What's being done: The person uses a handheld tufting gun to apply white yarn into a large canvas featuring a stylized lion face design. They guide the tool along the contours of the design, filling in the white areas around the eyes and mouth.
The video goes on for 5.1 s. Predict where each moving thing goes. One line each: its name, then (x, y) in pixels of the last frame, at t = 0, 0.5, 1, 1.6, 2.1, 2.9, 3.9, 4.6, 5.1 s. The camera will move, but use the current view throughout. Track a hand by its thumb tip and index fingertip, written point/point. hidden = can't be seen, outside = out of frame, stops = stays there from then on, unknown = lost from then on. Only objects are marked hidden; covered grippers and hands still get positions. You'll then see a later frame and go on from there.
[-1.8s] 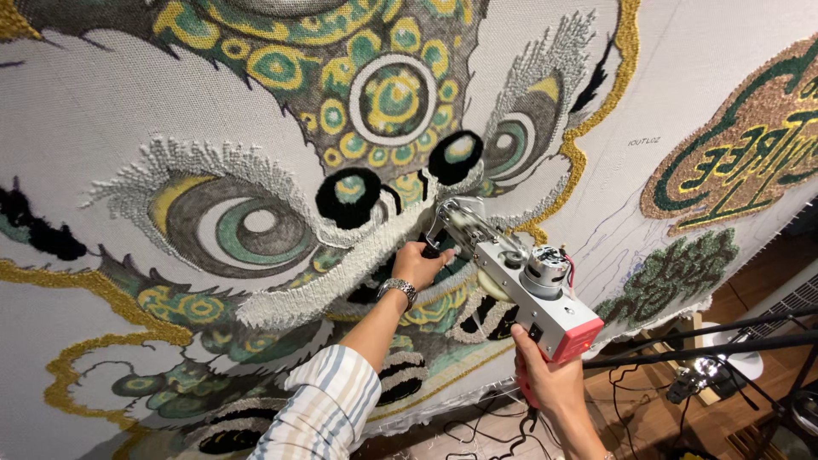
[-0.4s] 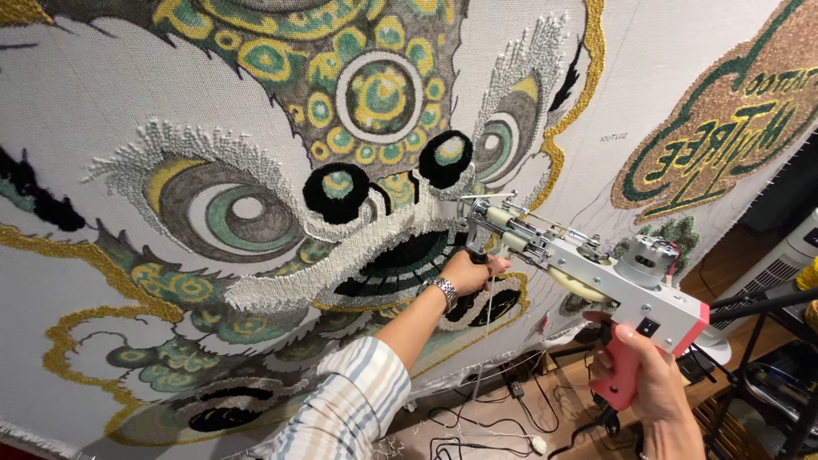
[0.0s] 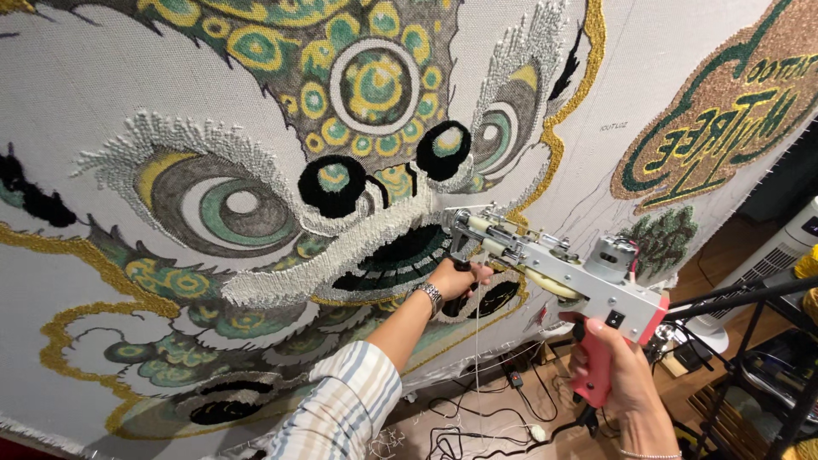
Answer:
silver and pink tufting gun: (575, 281) (563, 281) (539, 275) (513, 268) (516, 264) (572, 270) (566, 283) (553, 280) (563, 288)
left hand: (486, 269)/(489, 275) (473, 278)/(471, 285) (463, 264)/(455, 271) (446, 238)/(440, 255) (448, 227)/(441, 246) (488, 247)/(484, 243) (482, 277)/(476, 283) (472, 281)/(475, 281) (484, 282)/(479, 286)
right hand: (595, 324)/(567, 319) (578, 319)/(557, 320) (538, 308)/(540, 312) (506, 302)/(507, 311) (510, 296)/(511, 303) (582, 313)/(573, 312) (587, 326)/(571, 330) (574, 320)/(551, 322) (581, 325)/(553, 329)

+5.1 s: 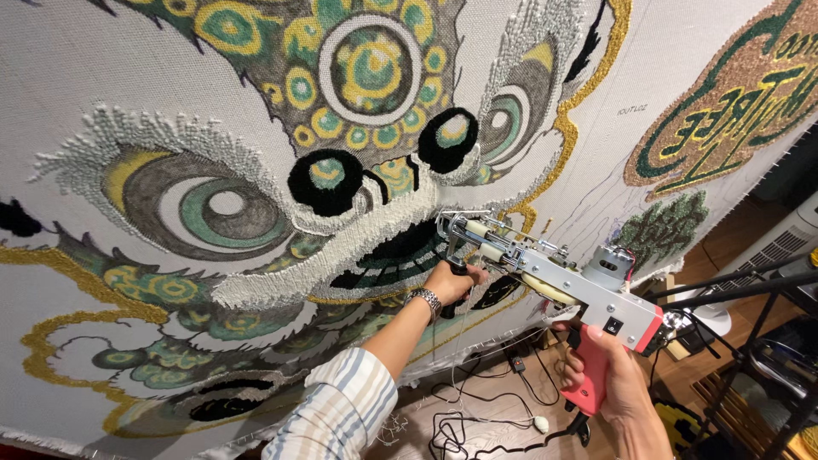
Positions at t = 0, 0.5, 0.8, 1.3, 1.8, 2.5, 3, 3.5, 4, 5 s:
silver and pink tufting gun: (571, 285) (564, 281) (558, 278) (522, 278) (508, 276) (508, 271) (516, 266) (520, 259) (583, 267) (639, 272)
left hand: (487, 276)/(481, 280) (480, 273)/(481, 275) (478, 269)/(476, 274) (449, 253)/(438, 264) (429, 242)/(416, 252) (429, 234)/(417, 250) (432, 225)/(423, 240) (436, 217)/(424, 238) (492, 243)/(490, 244) (441, 192)/(442, 166)
right hand: (591, 327)/(560, 329) (586, 324)/(551, 324) (576, 322)/(546, 321) (519, 320)/(523, 326) (504, 315)/(499, 320) (502, 311)/(505, 318) (507, 307)/(510, 316) (511, 303)/(514, 308) (594, 323)/(574, 314) (667, 338)/(634, 331)

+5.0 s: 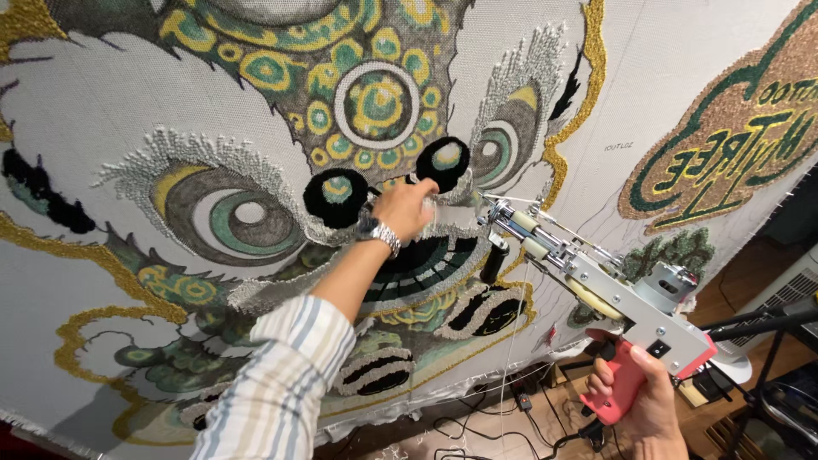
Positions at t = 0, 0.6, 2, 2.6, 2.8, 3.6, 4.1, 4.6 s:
silver and pink tufting gun: (611, 291) (577, 293) (573, 294) (580, 305) (573, 304) (573, 304) (570, 306) (557, 302)
left hand: (435, 216)/(436, 193) (441, 204)/(429, 169) (425, 200)/(430, 173) (454, 277)/(445, 244) (480, 291)/(475, 266) (478, 303)/(480, 307) (472, 317)/(467, 321) (466, 311)/(457, 315)
right hand: (636, 352)/(609, 347) (595, 341)/(580, 344) (598, 343)/(582, 348) (606, 353)/(580, 352) (606, 355)/(583, 357) (606, 356)/(588, 359) (600, 356)/(576, 358) (584, 352)/(554, 351)

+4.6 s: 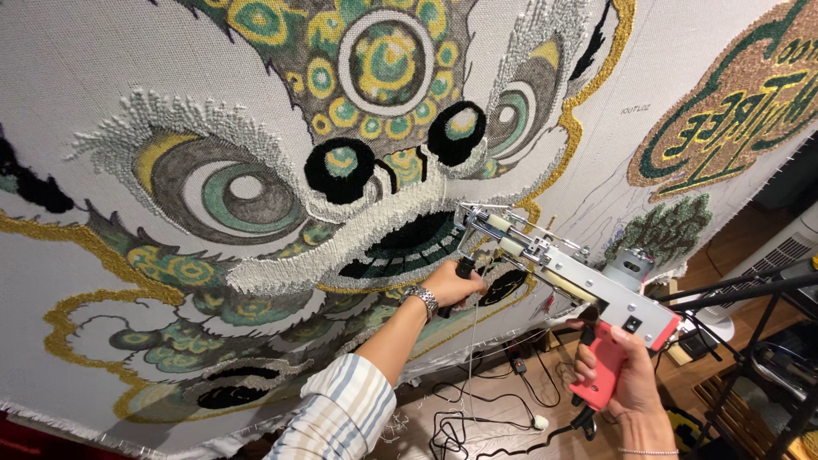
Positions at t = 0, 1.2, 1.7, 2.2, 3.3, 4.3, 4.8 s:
silver and pink tufting gun: (585, 277) (566, 272) (549, 278) (503, 283) (505, 267) (557, 267) (622, 280)
left hand: (484, 286)/(474, 290) (476, 272)/(466, 272) (463, 259)/(447, 262) (418, 233)/(407, 225) (419, 221)/(405, 214) (472, 233)/(461, 222) (518, 248)/(519, 250)
right hand: (617, 331)/(581, 328) (588, 320)/(552, 316) (547, 320)/(548, 322) (492, 319)/(496, 339) (494, 306)/(496, 319) (554, 314)/(555, 313) (646, 337)/(623, 312)

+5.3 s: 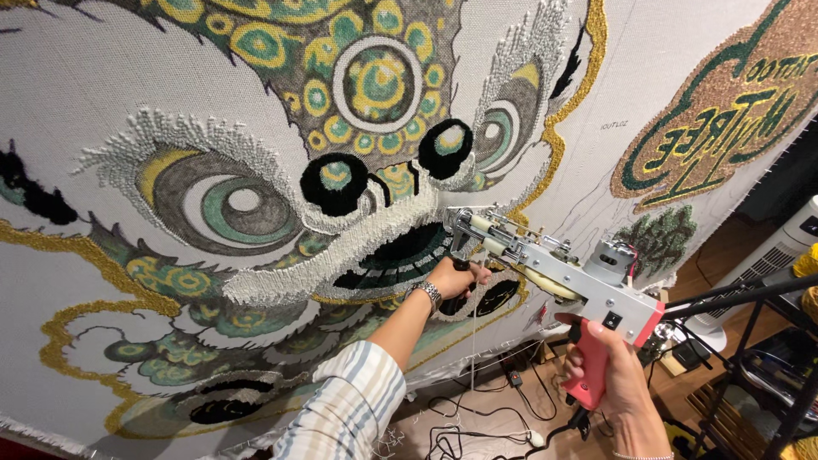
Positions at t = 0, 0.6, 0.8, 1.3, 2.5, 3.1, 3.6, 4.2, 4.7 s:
silver and pink tufting gun: (575, 280) (564, 278) (564, 277) (550, 269) (501, 265) (507, 260) (583, 272) (582, 282) (569, 280)
left hand: (483, 268)/(488, 275) (473, 273)/(473, 284) (475, 278)/(468, 285) (467, 266)/(462, 269) (421, 228)/(408, 236) (431, 224)/(410, 221) (496, 250)/(493, 260) (488, 267)/(492, 276) (477, 277)/(473, 285)
right hand: (595, 325)/(570, 318) (583, 320)/(560, 323) (582, 319)/(563, 324) (555, 308)/(547, 311) (493, 306)/(496, 312) (499, 302)/(502, 310) (597, 323)/(581, 317) (604, 331)/(582, 331) (587, 324)/(575, 334)

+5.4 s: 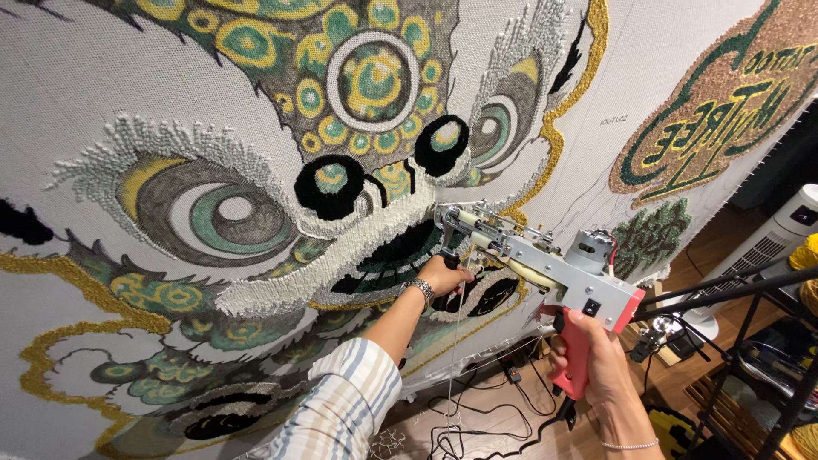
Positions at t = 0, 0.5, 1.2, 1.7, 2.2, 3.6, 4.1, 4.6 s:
silver and pink tufting gun: (560, 272) (505, 263) (507, 259) (524, 262) (596, 274) (557, 270) (512, 271) (515, 264)
left hand: (471, 274)/(463, 277) (434, 240)/(417, 244) (431, 228)/(415, 237) (458, 235)/(443, 240) (503, 259)/(498, 262) (476, 267)/(471, 269) (446, 244)/(432, 258) (447, 230)/(430, 249)
right hand: (575, 313)/(564, 316) (504, 305)/(508, 316) (504, 299)/(507, 305) (527, 309)/(523, 305) (621, 326)/(590, 317) (571, 311)/(559, 315) (512, 311)/(512, 314) (515, 303)/(513, 308)

